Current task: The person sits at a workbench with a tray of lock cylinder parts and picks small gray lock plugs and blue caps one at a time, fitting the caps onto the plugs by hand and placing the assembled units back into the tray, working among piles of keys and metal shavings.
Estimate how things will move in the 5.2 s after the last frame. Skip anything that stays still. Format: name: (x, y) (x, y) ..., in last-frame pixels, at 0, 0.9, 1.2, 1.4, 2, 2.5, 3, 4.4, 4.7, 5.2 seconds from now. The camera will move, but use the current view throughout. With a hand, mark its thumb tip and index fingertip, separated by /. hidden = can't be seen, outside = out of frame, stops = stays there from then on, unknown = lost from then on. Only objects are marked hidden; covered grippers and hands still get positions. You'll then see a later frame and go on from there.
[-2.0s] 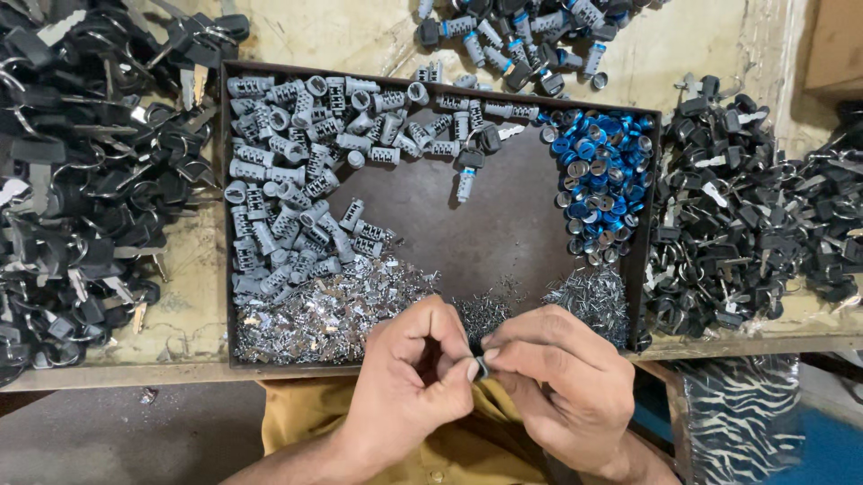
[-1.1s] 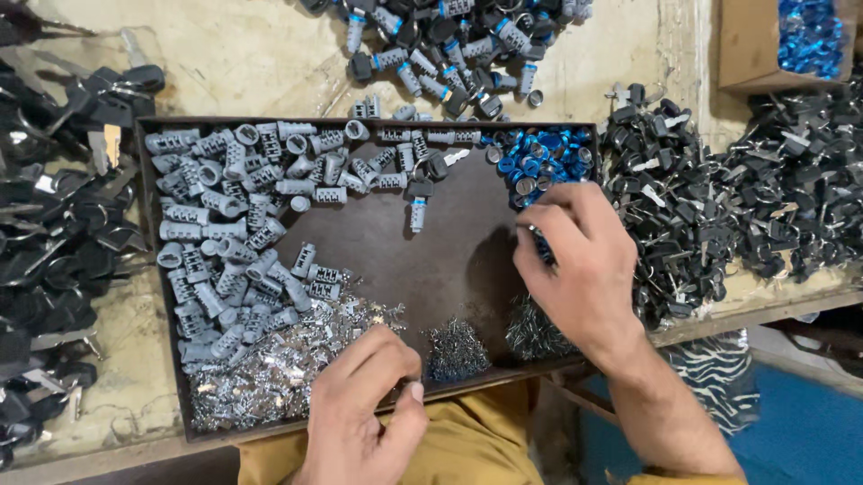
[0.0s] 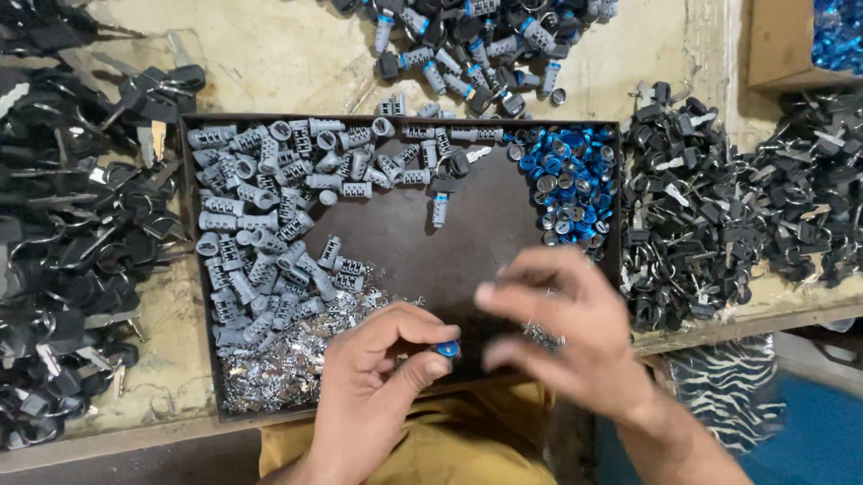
gray lock plug with blue cap and keys attached: (446, 181) (485, 394) (460, 340) hidden hidden hidden hidden hidden hidden hidden
gray lock plug: (437, 350) (440, 366) (441, 372) hidden hidden hidden hidden hidden hidden hidden
blue metal cap: (449, 349) (461, 375) (465, 371) hidden hidden hidden hidden hidden hidden hidden
left hand: (448, 360)/(448, 343) (428, 394)/(445, 366) (441, 390)/(420, 340) (364, 398)/(340, 366) (360, 373)/(354, 364) (378, 371)/(367, 357) (395, 386)/(397, 381) (450, 366)/(443, 369) (472, 365)/(467, 369) (465, 372)/(459, 377)
right hand: (493, 358)/(497, 300) (480, 393)/(484, 366) (482, 371)/(464, 312) (599, 234)/(706, 150) (405, 352)/(391, 339) (417, 343)/(405, 331) (426, 413)/(419, 409) (515, 314)/(519, 302) (485, 370)/(498, 360) (488, 371)/(487, 358)

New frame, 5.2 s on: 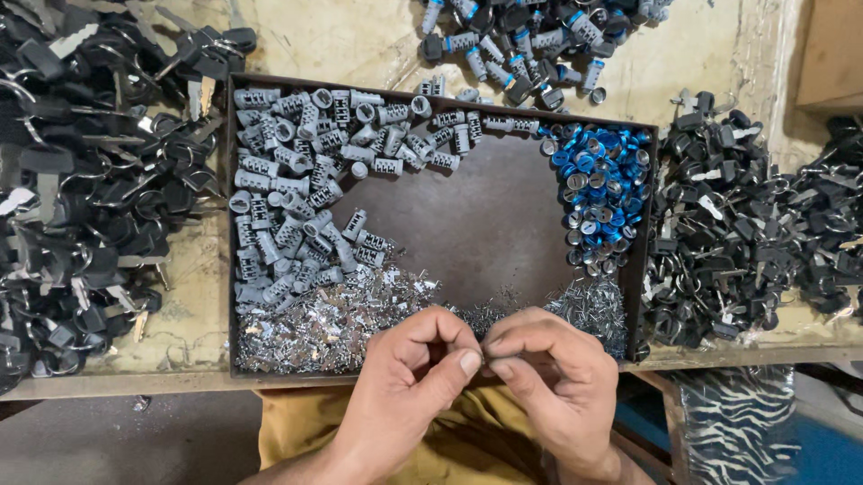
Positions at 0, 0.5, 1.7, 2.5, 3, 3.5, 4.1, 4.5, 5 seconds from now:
gray lock plug: hidden hidden hidden hidden hidden hidden (344, 145) (408, 253) (459, 300)
left hand: (473, 360)/(467, 364) (460, 352)/(456, 350) (459, 345)/(453, 346) (457, 341)/(461, 348) (461, 345)/(456, 349) (436, 310)/(433, 316) (381, 279)/(375, 284) (367, 270)/(363, 279) (427, 298)/(418, 313)
right hand: (497, 361)/(497, 347) (554, 266)/(564, 256) (531, 255)/(527, 244) (474, 349)/(492, 340) (477, 351)/(492, 342) (456, 321)/(463, 307) (362, 164)/(343, 126) (409, 273)/(408, 239) (474, 300)/(455, 279)

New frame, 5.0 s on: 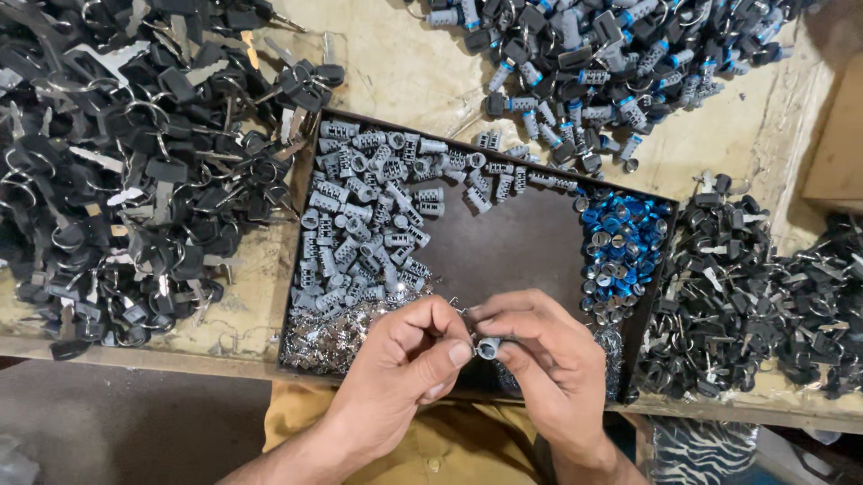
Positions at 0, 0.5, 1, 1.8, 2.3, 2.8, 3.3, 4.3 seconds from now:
gray lock plug: (488, 348) (489, 358) (505, 358) (510, 363) (509, 365) (519, 358) (517, 349) (527, 374)
left hand: (464, 345)/(454, 355) (474, 361)/(460, 359) (486, 357)/(470, 358) (499, 365)/(479, 359) (494, 365)/(479, 357) (497, 350)/(490, 357) (501, 349)/(496, 351) (498, 344)/(491, 357)
right hand: (499, 348)/(488, 331) (497, 359)/(498, 341) (510, 359)/(518, 342) (517, 365)/(526, 350) (514, 364)/(519, 348) (524, 361)/(535, 345) (522, 353)/(539, 339) (524, 372)/(532, 354)

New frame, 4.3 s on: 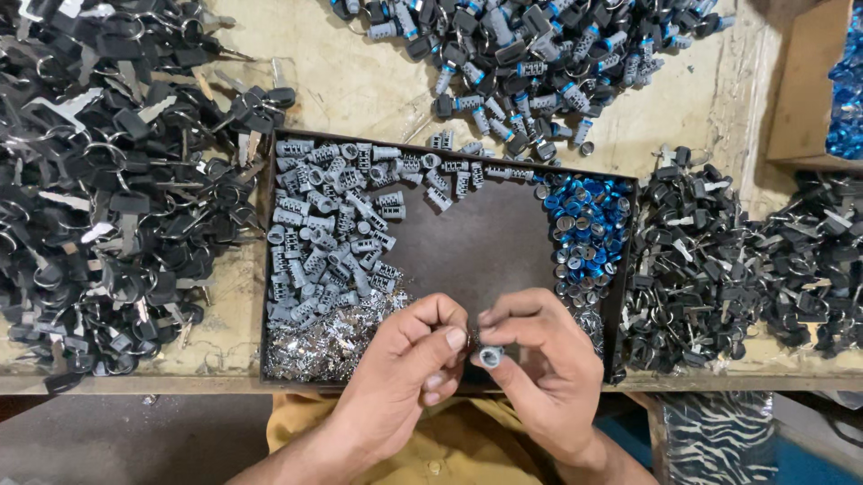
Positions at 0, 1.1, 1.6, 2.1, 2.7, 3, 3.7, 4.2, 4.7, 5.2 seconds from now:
gray lock plug: (491, 357) (496, 348) (488, 364) (485, 375) (470, 344) (473, 344) (482, 344) (474, 338) (467, 333) (483, 316)
blue metal cap: hidden hidden hidden hidden hidden (538, 178) (496, 343) (486, 340) (477, 337) (492, 317)
left hand: (460, 332)/(455, 345) (470, 344)/(469, 351) (474, 360)/(463, 365) (477, 373)/(457, 373) (462, 352)/(464, 345) (433, 348)/(432, 339) (482, 356)/(475, 350) (470, 368)/(479, 339) (488, 338)/(497, 325) (506, 317)/(515, 305)
right hand: (489, 356)/(491, 337) (490, 349)/(494, 325) (487, 364)/(482, 336) (490, 374)/(486, 350) (458, 367)/(479, 329) (541, 196)/(547, 181) (504, 355)/(500, 333) (464, 380)/(482, 344) (646, 300)/(666, 270) (844, 316)/(852, 311)

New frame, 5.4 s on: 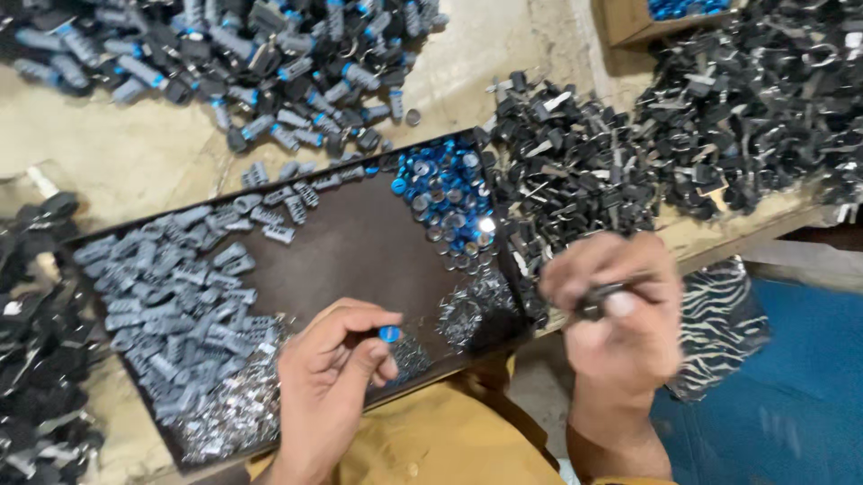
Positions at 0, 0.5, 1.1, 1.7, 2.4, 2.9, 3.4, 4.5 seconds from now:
gray lock plug: (379, 337) (354, 307) (325, 271) (334, 274) stops
blue metal cap: (390, 334) (367, 371) (338, 260) (346, 264) stops
pair of black-headed keys on a ring: (600, 299) (428, 370) (394, 299) (364, 235) stops
left hand: (380, 342)/(392, 326) (344, 387)/(340, 369) (238, 393)/(213, 376) (269, 433)/(261, 424) (370, 427)/(374, 428) (355, 406)/(351, 413) (365, 386)/(359, 390) (376, 379)/(373, 382)
right hand: (616, 302)/(604, 289) (412, 388)/(413, 373) (325, 283)/(319, 267) (325, 351)/(315, 346) (364, 431)/(371, 425) (422, 312)/(399, 301) (403, 313)/(401, 308) (416, 344)/(413, 323)

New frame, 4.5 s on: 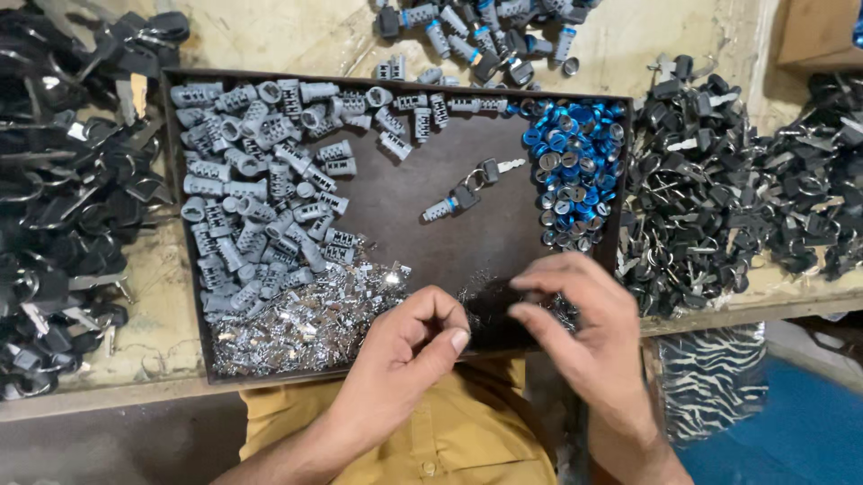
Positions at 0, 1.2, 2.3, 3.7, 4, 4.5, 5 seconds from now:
gray lock plug: hidden hidden hidden hidden (384, 99) (382, 139) (416, 289)
left hand: (465, 337)/(459, 339) (469, 337)/(469, 343) (450, 314)/(444, 321) (371, 288)/(365, 296) (361, 292)/(355, 298) (375, 299)/(366, 303) (383, 296)/(380, 308)
right hand: (517, 312)/(522, 287) (485, 349)/(501, 342) (467, 318)/(477, 311) (365, 129)/(354, 91) (435, 126)/(431, 97) (396, 156)/(370, 120) (433, 288)/(431, 260)

